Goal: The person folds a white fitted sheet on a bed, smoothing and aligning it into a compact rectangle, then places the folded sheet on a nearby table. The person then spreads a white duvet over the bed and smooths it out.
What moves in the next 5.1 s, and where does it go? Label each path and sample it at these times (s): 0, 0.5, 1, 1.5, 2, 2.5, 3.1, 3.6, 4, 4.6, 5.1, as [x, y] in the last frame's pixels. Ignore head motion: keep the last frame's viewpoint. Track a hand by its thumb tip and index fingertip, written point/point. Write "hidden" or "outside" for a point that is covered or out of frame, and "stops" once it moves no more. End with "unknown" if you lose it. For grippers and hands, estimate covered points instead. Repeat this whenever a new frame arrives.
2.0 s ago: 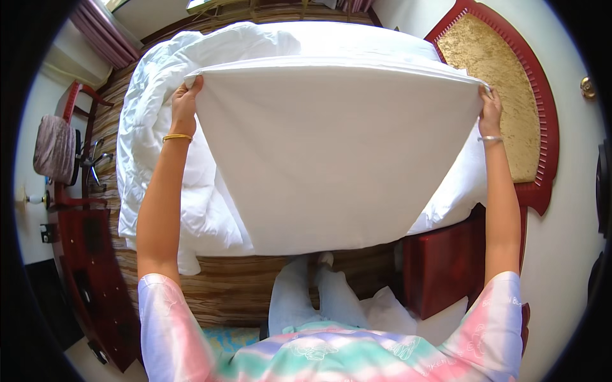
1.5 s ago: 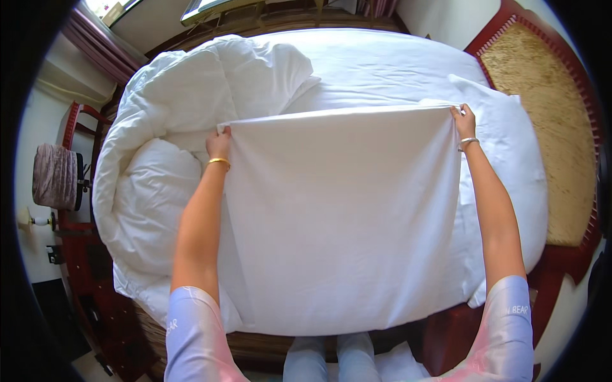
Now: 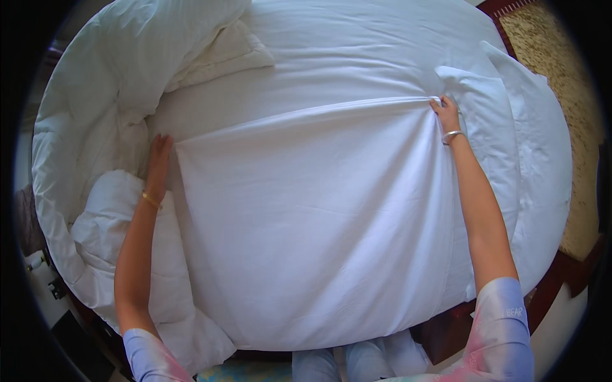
white bed sheet: [316, 224] [319, 213] [322, 213] [319, 235] [321, 234] [323, 212] [337, 238] [330, 251] [334, 263] [342, 263] [329, 258]
left hand: [168, 135]/[174, 139] [169, 127]/[174, 133] [170, 119]/[166, 126] [206, 244]/[204, 252] [301, 231]/[312, 214] [217, 119]/[213, 98] [225, 275]/[218, 258] [275, 319]/[274, 308] [253, 343]/[242, 338] [242, 327]/[232, 324] [261, 326]/[249, 316]
right hand: [430, 100]/[433, 103] [425, 86]/[430, 92] [434, 76]/[437, 84] [435, 156]/[443, 163] [330, 232]/[315, 215] [405, 80]/[406, 62] [450, 187]/[458, 168] [410, 284]/[413, 272] [422, 308]/[427, 306] [424, 304]/[428, 302] [410, 303]/[414, 296]

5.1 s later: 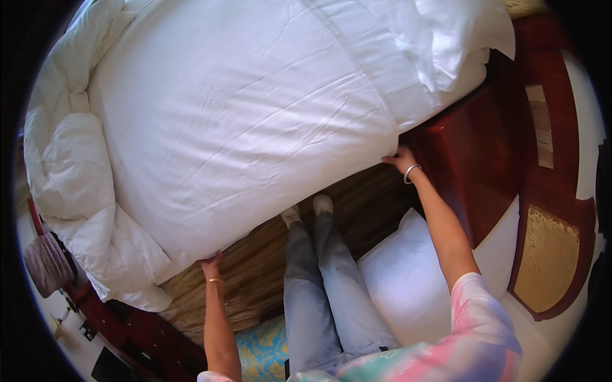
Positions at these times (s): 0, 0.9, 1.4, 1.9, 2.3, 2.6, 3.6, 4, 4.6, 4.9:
white bed sheet: [239, 129] [253, 151] [257, 162] [257, 160] [250, 163] [251, 162] [264, 166] [263, 179] [199, 164] [204, 85]
left hand: [218, 252]/[205, 244] [252, 256]/[247, 252] [272, 302]/[266, 294] [270, 319]/[264, 310] [273, 331]/[266, 321] [267, 332]/[260, 323] [249, 349]/[245, 338] [237, 346]/[234, 338] [167, 326]/[157, 306] [127, 195]/[133, 188]
right hand: [382, 160]/[384, 152] [365, 158]/[356, 151] [377, 174]/[370, 169] [400, 187]/[391, 182] [354, 224]/[336, 221] [359, 238]/[339, 225] [436, 220]/[436, 215] [462, 243]/[467, 229] [470, 178]/[467, 147] [356, 27]/[352, 33]

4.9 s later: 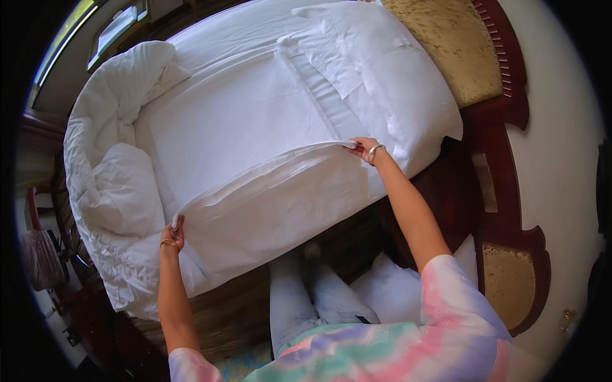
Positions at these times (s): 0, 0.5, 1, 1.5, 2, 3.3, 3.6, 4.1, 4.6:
white bed sheet: [256, 162] [249, 152] [272, 130] [277, 136] [288, 139] [308, 147] [306, 144] [303, 138] [292, 146]
left hand: [173, 222]/[179, 217] [201, 198]/[197, 190] [316, 160]/[327, 131] [310, 173]/[320, 161] [313, 200]/[320, 197] [329, 169]/[329, 167] [327, 169]/[327, 168] [329, 143]/[331, 141] [321, 196]/[323, 191]
right hand: [351, 139]/[349, 141] [342, 165]/[348, 159] [325, 174]/[329, 166] [325, 228]/[317, 220] [332, 213]/[330, 206] [334, 235]/[332, 233] [336, 234]/[334, 229] stops

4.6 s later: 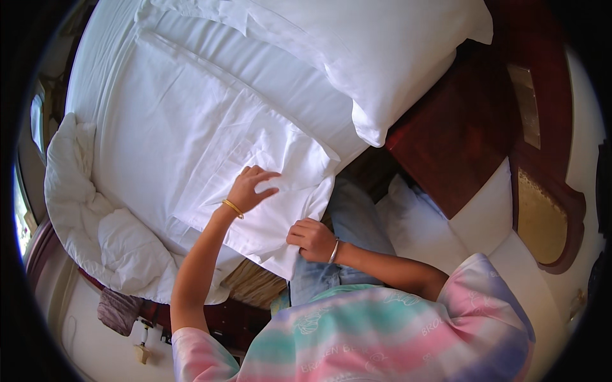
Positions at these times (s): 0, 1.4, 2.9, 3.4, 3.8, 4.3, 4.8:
white bed sheet: [206, 158] [208, 156] [205, 160] [223, 157] [220, 159] [216, 154] [212, 154]
left hand: [274, 191]/[276, 179] [270, 137]/[262, 120] [235, 129]/[230, 122] [226, 130]/[225, 124] [222, 126]/[223, 120] [218, 117]/[218, 113] [225, 139]/[215, 128]
right hand: [303, 243]/[294, 242] [304, 241]/[292, 240] [314, 179]/[318, 188] [325, 171]/[331, 161] [337, 157]/[341, 153] [335, 164]/[341, 155] [332, 159]/[331, 140]

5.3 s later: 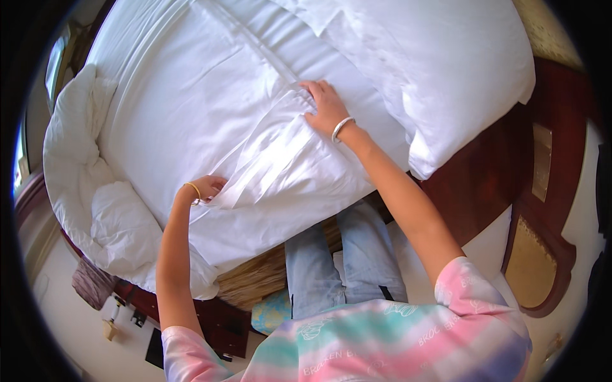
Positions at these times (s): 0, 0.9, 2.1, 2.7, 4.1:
white bed sheet: [234, 148] [222, 157] [223, 150] [217, 153] [216, 153]
left hand: [220, 194]/[228, 189] [196, 207]/[194, 203] [197, 225]/[171, 214] [197, 225]/[169, 213] [187, 219]/[186, 213]
right hand: [311, 111]/[305, 87] [310, 98]/[314, 93] [317, 139]/[313, 111] [324, 144]/[320, 139] [326, 111]/[326, 99]

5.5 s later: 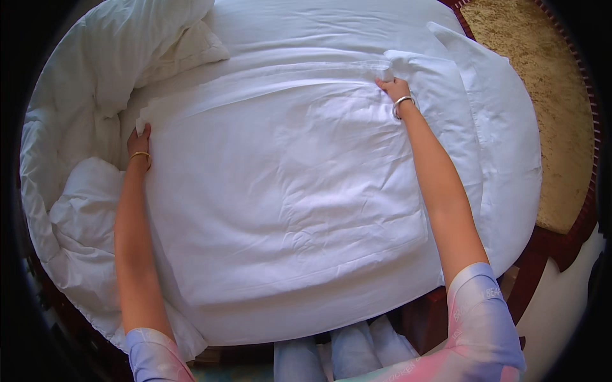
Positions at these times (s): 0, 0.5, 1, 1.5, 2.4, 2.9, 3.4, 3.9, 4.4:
white bed sheet: [282, 181] [284, 186] [289, 225] [295, 253] [345, 258] [333, 252] [296, 256] [288, 255] [296, 248]
left hand: [146, 121]/[143, 124] [197, 287]/[195, 287] [218, 318]/[219, 319] [221, 337]/[214, 332] [392, 165]/[413, 152] [247, 140]/[257, 115] [219, 237]/[230, 221] [252, 322]/[262, 313] [229, 338]/[223, 332]
right hand: [374, 78]/[379, 82] [400, 232]/[396, 222] [406, 263]/[407, 259] [411, 268]/[413, 264] [408, 282]/[419, 269] [387, 268]/[386, 253] [332, 214]/[316, 201] [345, 282]/[330, 273] [412, 280]/[411, 280]

